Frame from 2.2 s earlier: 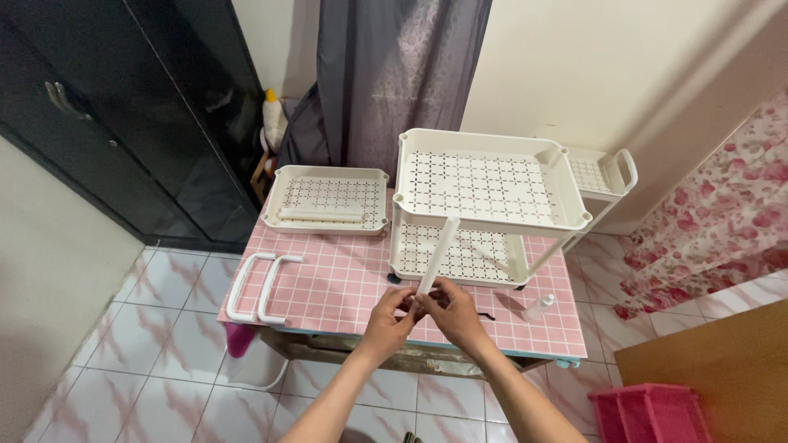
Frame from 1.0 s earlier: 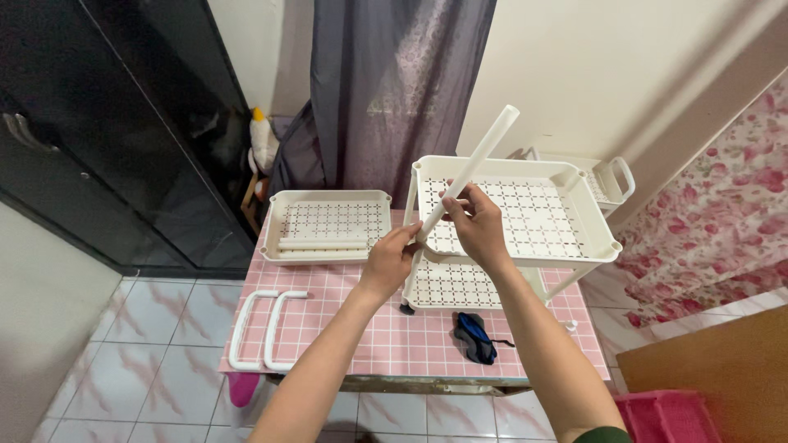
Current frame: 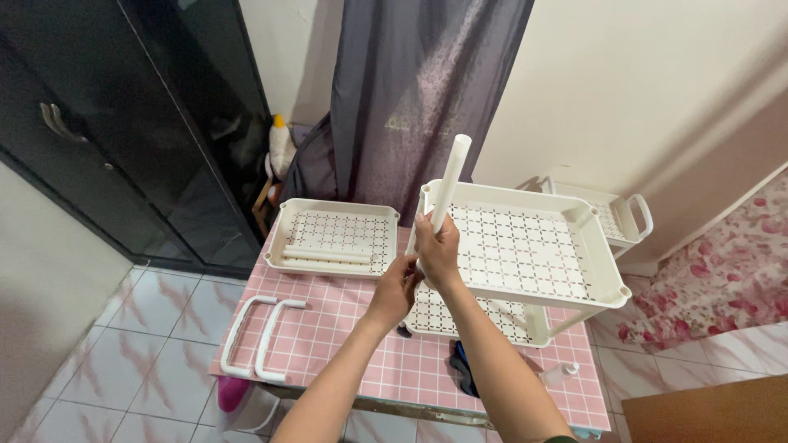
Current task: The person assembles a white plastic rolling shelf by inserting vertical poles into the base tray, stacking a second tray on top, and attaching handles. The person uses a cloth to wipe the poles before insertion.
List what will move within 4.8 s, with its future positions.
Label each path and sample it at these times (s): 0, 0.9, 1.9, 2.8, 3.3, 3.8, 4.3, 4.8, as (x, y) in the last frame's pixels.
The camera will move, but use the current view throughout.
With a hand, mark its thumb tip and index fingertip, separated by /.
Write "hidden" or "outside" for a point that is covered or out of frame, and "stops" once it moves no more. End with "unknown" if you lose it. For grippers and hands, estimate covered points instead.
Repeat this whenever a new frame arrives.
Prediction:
white plastic pole: (443, 199) (445, 210) (440, 218) stops
white plastic pole: (326, 258) (326, 258) (326, 258) (326, 258) (326, 258) (326, 258) (325, 262) (325, 296)
left hand: (416, 274)/(420, 261) (413, 277)/(419, 260) (381, 306)/(378, 270) (310, 319)/(300, 290) (285, 278)/(278, 265) (289, 274)/(282, 267) (287, 268)/(276, 251) (311, 311)/(307, 304)
right hand: (421, 217)/(425, 227) (417, 227)/(429, 241) (428, 323)/(447, 288) (370, 317)/(376, 287) (362, 289)/(367, 271) (352, 277)/(367, 279) (363, 266)/(368, 259) (346, 281)/(344, 270)

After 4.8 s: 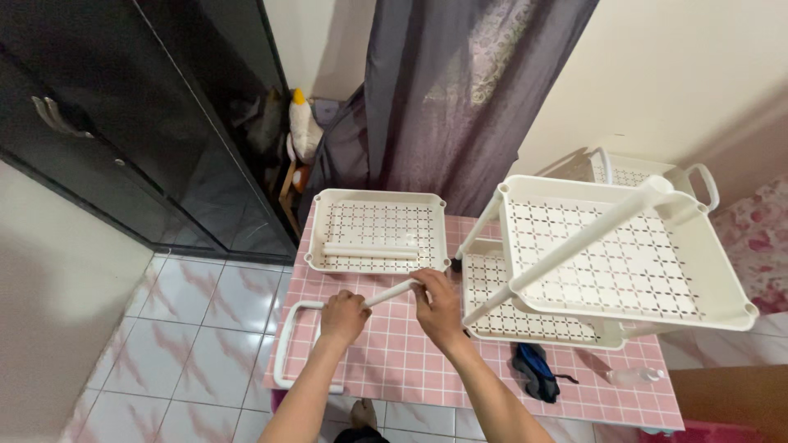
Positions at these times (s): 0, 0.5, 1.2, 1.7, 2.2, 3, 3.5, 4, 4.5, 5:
white plastic pole: (384, 297) (452, 373) (496, 392) (487, 395) (549, 438) (614, 414) (607, 430) (574, 437) (578, 440) (584, 434)
dark gray and blue cloth: (536, 372) (536, 372) (534, 376) (515, 416) outside outside outside outside (644, 421) (654, 401)
left hand: (368, 311)/(361, 303) (456, 390)/(446, 381) (500, 423)/(491, 417) (515, 420)/(505, 420) outside/(532, 433) outside outside outside outside outside
right hand: (413, 286)/(412, 275) (504, 368)/(511, 351) (536, 380)/(541, 378) (521, 433)/(527, 433) outside/(535, 437) outside outside outside outside/(632, 410) (646, 422)/(644, 387)

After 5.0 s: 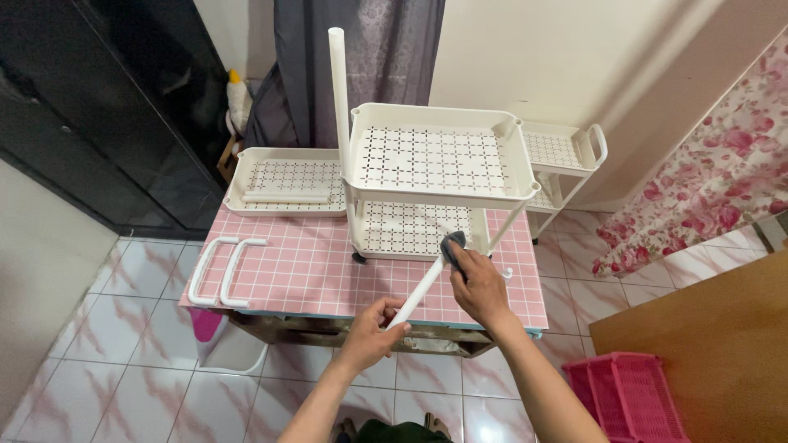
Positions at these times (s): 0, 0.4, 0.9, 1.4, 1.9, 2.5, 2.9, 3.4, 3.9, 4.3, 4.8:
white plastic pole: (419, 293) (419, 285) (431, 286) (417, 287) (411, 259) (431, 286) (432, 279) (430, 279) (427, 271) (429, 283) (431, 280)
dark gray and blue cloth: (453, 249) (404, 308) (430, 283) (469, 279) (430, 326) (478, 239) (419, 292) (409, 304) (426, 277) (480, 238) (447, 265)
left hand: (409, 326)/(407, 307) (403, 323)/(406, 305) (393, 314)/(404, 297) (377, 298)/(386, 267) (411, 297)/(415, 290) (403, 316)/(405, 305) (408, 320)/(405, 302) (393, 309)/(404, 316) (402, 314)/(399, 301) (395, 307)/(412, 317) (400, 312)/(402, 302)
right hand: (456, 271)/(451, 242) (420, 327)/(405, 296) (436, 305)/(427, 275) (468, 286)/(469, 273) (417, 326)/(424, 317) (479, 263)/(471, 236) (431, 312)/(414, 290) (422, 325)/(407, 301) (434, 306)/(424, 279) (477, 261)/(477, 234) (455, 288)/(446, 260)

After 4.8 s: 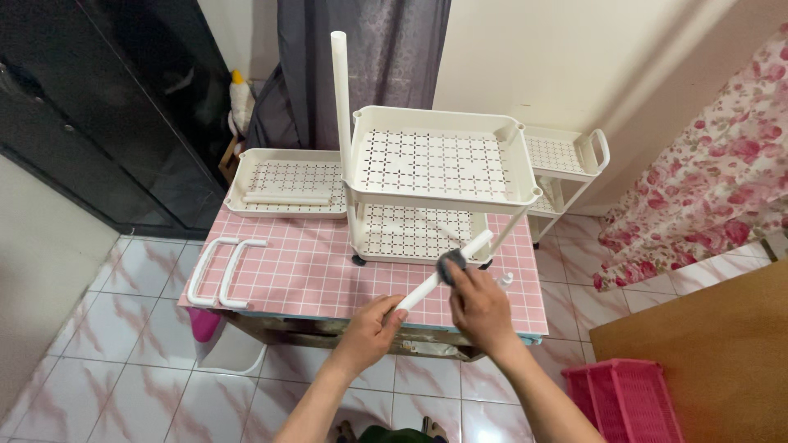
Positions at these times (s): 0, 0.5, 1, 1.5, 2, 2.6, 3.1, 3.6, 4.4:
white plastic pole: (435, 281) (440, 282) (411, 280) (400, 269) (441, 292) (466, 280) (472, 276) (428, 279) (543, 233)
dark gray and blue cloth: (451, 266) (440, 277) (469, 271) (444, 290) (481, 241) (469, 275) (459, 302) (470, 271) (471, 306)
left hand: (402, 312)/(404, 302) (408, 322)/(406, 304) (384, 321)/(380, 307) (389, 316)/(391, 300) (407, 325)/(422, 318) (423, 293)/(443, 298) (437, 302)/(444, 305) (409, 315)/(412, 315) (477, 274)/(465, 247)
right hand: (458, 289)/(449, 261) (442, 299)/(435, 274) (468, 288)/(473, 268) (449, 304)/(449, 285) (476, 265)/(474, 238) (480, 297)/(467, 273) (472, 322)/(456, 299) (477, 290)/(477, 270) (521, 240)/(517, 235)

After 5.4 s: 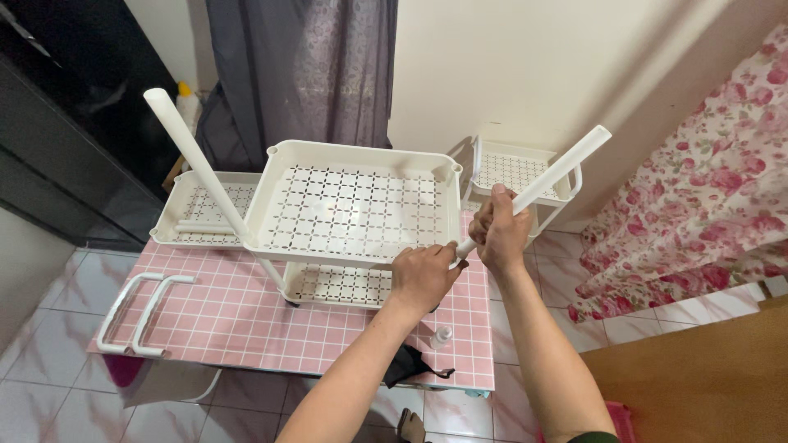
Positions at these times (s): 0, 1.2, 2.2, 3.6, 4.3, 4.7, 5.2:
white plastic pole: (201, 166) (201, 166) (201, 166) (188, 92) (303, 39) (292, 40) (286, 51)
white plastic pole: (532, 192) (494, 205) (499, 187) (495, 196) (311, 174) (262, 194) (248, 215)
white two-tier rolling shelf: (357, 224) (357, 224) (357, 224) (364, 211) (367, 206) (344, 217) (342, 225)
left hand: (465, 267)/(456, 248) (455, 270)/(449, 261) (403, 271)/(381, 248) (347, 239)/(334, 228) (292, 174)/(312, 174) (268, 178)/(291, 176) (263, 193)/(285, 194)
right hand: (500, 185)/(499, 211) (462, 211)/(472, 233) (464, 233)/(473, 220) (471, 160)/(464, 151) (435, 233)/(445, 227) (398, 257)/(411, 254) (393, 269)/(405, 267)

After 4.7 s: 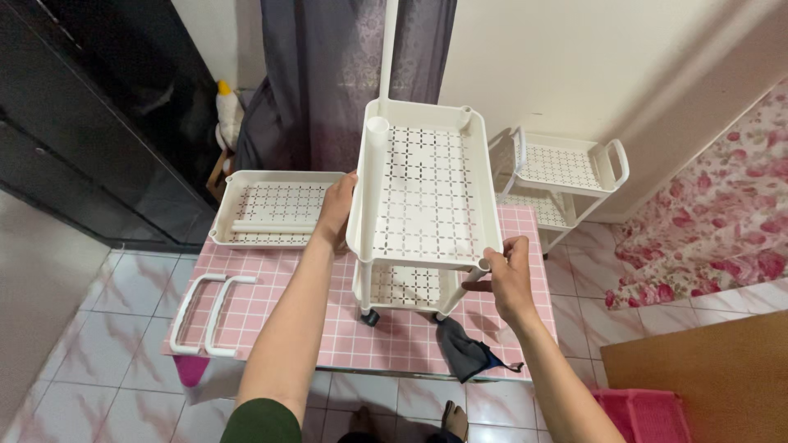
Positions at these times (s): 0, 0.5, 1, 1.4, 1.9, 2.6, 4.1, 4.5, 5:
white plastic pole: (372, 191) (361, 212) (349, 221) stops
white plastic pole: (273, 229) (273, 229) (273, 229) (273, 229) (273, 229) (273, 229) (275, 223) (263, 255) (325, 331)
left hand: (354, 175)/(371, 171) (347, 189)/(364, 189) (326, 231)/(335, 221) (350, 328)/(328, 283) (355, 382)/(328, 340) (244, 321)/(227, 295) (244, 242)/(233, 227) (270, 273)/(267, 262) (331, 343)/(330, 339)
right hand: (489, 250)/(499, 247) (483, 262)/(492, 260) (491, 272)/(507, 264) (435, 329)/(460, 302) (392, 372)/(408, 326) (297, 322)/(305, 291) (308, 215)/(313, 206) (264, 240)/(256, 227) (340, 336)/(333, 315)

